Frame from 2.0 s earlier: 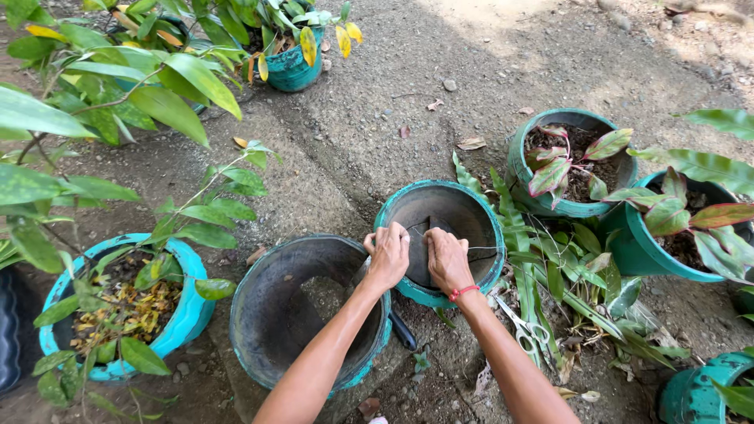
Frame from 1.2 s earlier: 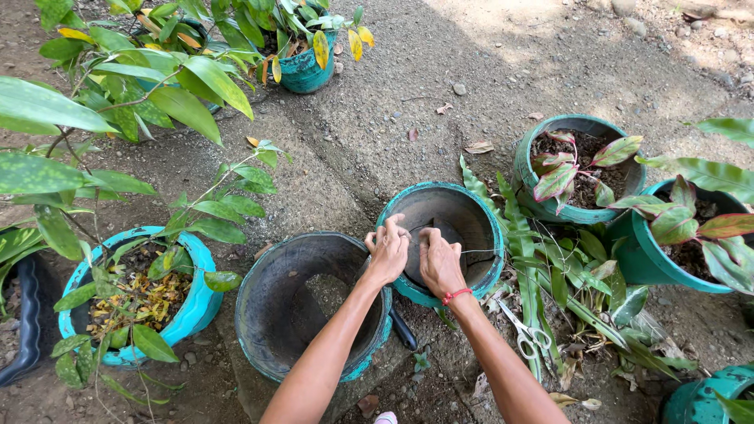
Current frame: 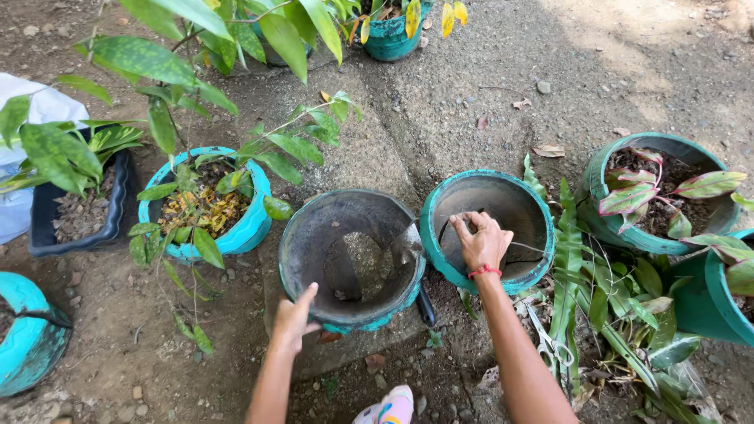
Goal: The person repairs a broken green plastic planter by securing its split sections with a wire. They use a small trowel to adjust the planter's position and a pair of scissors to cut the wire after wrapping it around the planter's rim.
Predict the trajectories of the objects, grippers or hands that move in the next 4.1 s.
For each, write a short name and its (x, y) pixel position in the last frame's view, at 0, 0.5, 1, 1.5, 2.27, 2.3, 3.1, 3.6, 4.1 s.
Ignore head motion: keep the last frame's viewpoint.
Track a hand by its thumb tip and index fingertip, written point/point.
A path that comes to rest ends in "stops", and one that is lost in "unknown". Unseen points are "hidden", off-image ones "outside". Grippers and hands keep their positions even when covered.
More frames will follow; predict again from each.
split teal planter with a hole in its base: (351, 260) (351, 202) (420, 94) (414, 98) stops
thin metal wire: (514, 244) (519, 243) (517, 241) (517, 241) (470, 213) (471, 213) (499, 240) stops
left hand: (314, 289)/(310, 295) (304, 219)/(297, 210) (396, 120)/(391, 128) (435, 204)/(438, 199) (444, 217)/(442, 212) (444, 217)/(443, 212) (442, 209)/(440, 207) (448, 209)/(447, 210) (443, 208)/(447, 204)
right hand: (452, 216)/(459, 220) (457, 216)/(466, 218) (453, 217)/(459, 220) (453, 217)/(461, 219) (486, 227)/(481, 224) (486, 226)/(481, 224) (459, 219)/(462, 216) (465, 221)/(467, 216) (460, 217)/(463, 209)

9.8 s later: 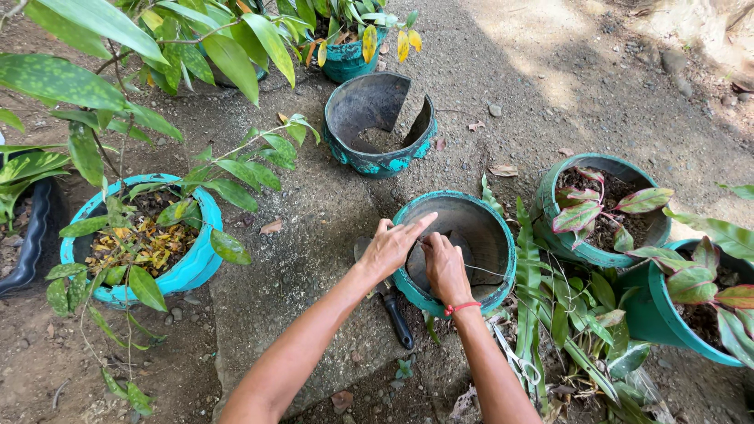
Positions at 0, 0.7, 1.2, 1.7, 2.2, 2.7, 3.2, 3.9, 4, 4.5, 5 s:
white-handled scissors: (518, 364) (518, 364) (518, 364) (518, 364) (518, 364) (496, 348) (521, 326) (434, 285) (435, 283) (452, 259) (451, 278)
thin metal wire: (474, 267) (477, 264) (482, 267) (481, 267) (444, 246) (455, 258) (458, 260) (463, 265) (465, 265) (487, 278) (487, 274)
right hand: (424, 244)/(425, 243) (423, 247)/(427, 243) (429, 249)/(428, 245) (430, 246)/(433, 243) (465, 258)/(475, 250) (500, 350)/(504, 344) (533, 310)/(514, 297) (439, 264)/(427, 260) (440, 263)/(427, 260) (445, 252)/(447, 253) (445, 261)/(440, 261)

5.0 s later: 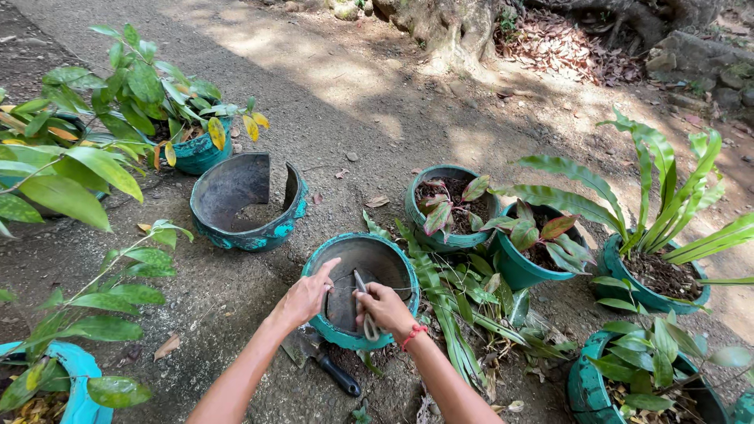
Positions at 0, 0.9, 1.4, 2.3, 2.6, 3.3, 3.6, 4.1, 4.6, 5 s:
white-handled scissors: (366, 306) (355, 284) (355, 279) (353, 288) (353, 289) (361, 294) (369, 301) (369, 294) (365, 279) (369, 293)
thin metal wire: (395, 289) (398, 289) (398, 287) (394, 286) (394, 286) (342, 277) stops
right hand: (358, 295)/(354, 296) (350, 289)/(351, 284) (351, 287)/(350, 283) (345, 289)/(343, 288) (346, 290)/(344, 288) (355, 278)/(351, 283) (361, 285)/(359, 295) (357, 285)/(357, 294) (351, 279)/(351, 293) (355, 290)/(357, 298)

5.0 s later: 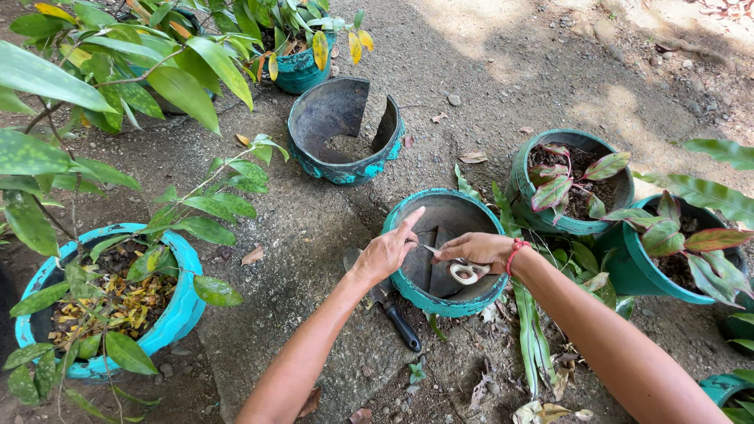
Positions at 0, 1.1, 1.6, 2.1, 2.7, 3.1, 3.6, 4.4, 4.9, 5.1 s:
white-handled scissors: (455, 264) (456, 246) (446, 256) (440, 266) (435, 270) (434, 264) (419, 279) (424, 277) (423, 275) (417, 276)
thin metal wire: (424, 243) (424, 245) (422, 243) (424, 245) (424, 246) (424, 247) (455, 258) stops
left hand: (414, 246)/(418, 208) (413, 248)/(417, 210) (412, 246)/(416, 210) (408, 248)/(418, 237) (412, 249)/(408, 247) (411, 249)/(407, 247) (410, 247)/(407, 246) (411, 246)/(414, 235) (413, 243)/(421, 224) (410, 241)/(418, 213)
right hand: (437, 255)/(436, 264) (439, 242)/(432, 258) (430, 248)/(428, 261) (429, 255)/(426, 263) (430, 258)/(424, 259) (426, 256)/(426, 263) (419, 268)/(422, 263) (423, 268)/(415, 266) (423, 265)/(413, 261) (417, 265)/(410, 259)

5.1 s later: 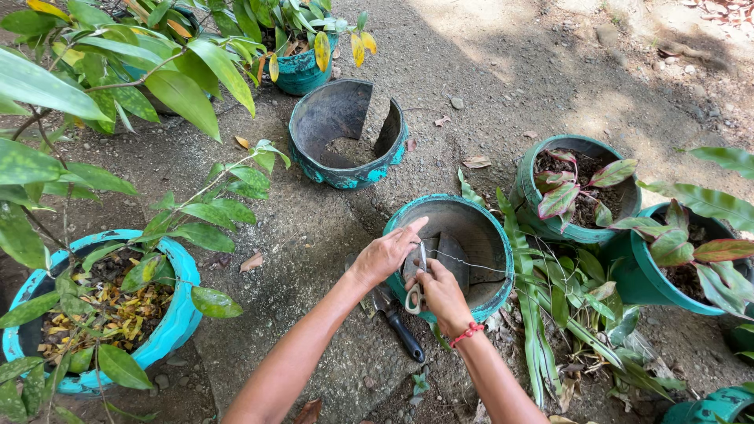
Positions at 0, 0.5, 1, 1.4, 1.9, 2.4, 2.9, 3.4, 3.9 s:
white-handled scissors: (419, 280) (414, 264) (421, 279) (419, 264) (471, 269) (479, 256) (468, 255) (447, 245) (441, 241)
thin metal wire: (458, 260) (454, 258) (457, 259) (456, 259) (436, 252) (461, 263) (461, 256) (426, 247) (426, 247)
left hand: (412, 245)/(421, 217) (409, 242)/(413, 213) (411, 246)/(411, 240) (410, 248)/(408, 247) (409, 249)/(403, 247) (448, 264)/(445, 259) (455, 254)/(454, 251) (407, 248)/(408, 241) (414, 244)/(412, 241)
right hand: (419, 270)/(412, 264) (412, 274)/(415, 268) (420, 270)/(411, 262) (414, 269)/(417, 265) (467, 265)/(457, 263) (469, 266)/(475, 259) (467, 262)/(470, 258) (443, 251)/(447, 246) (434, 252)/(437, 249)

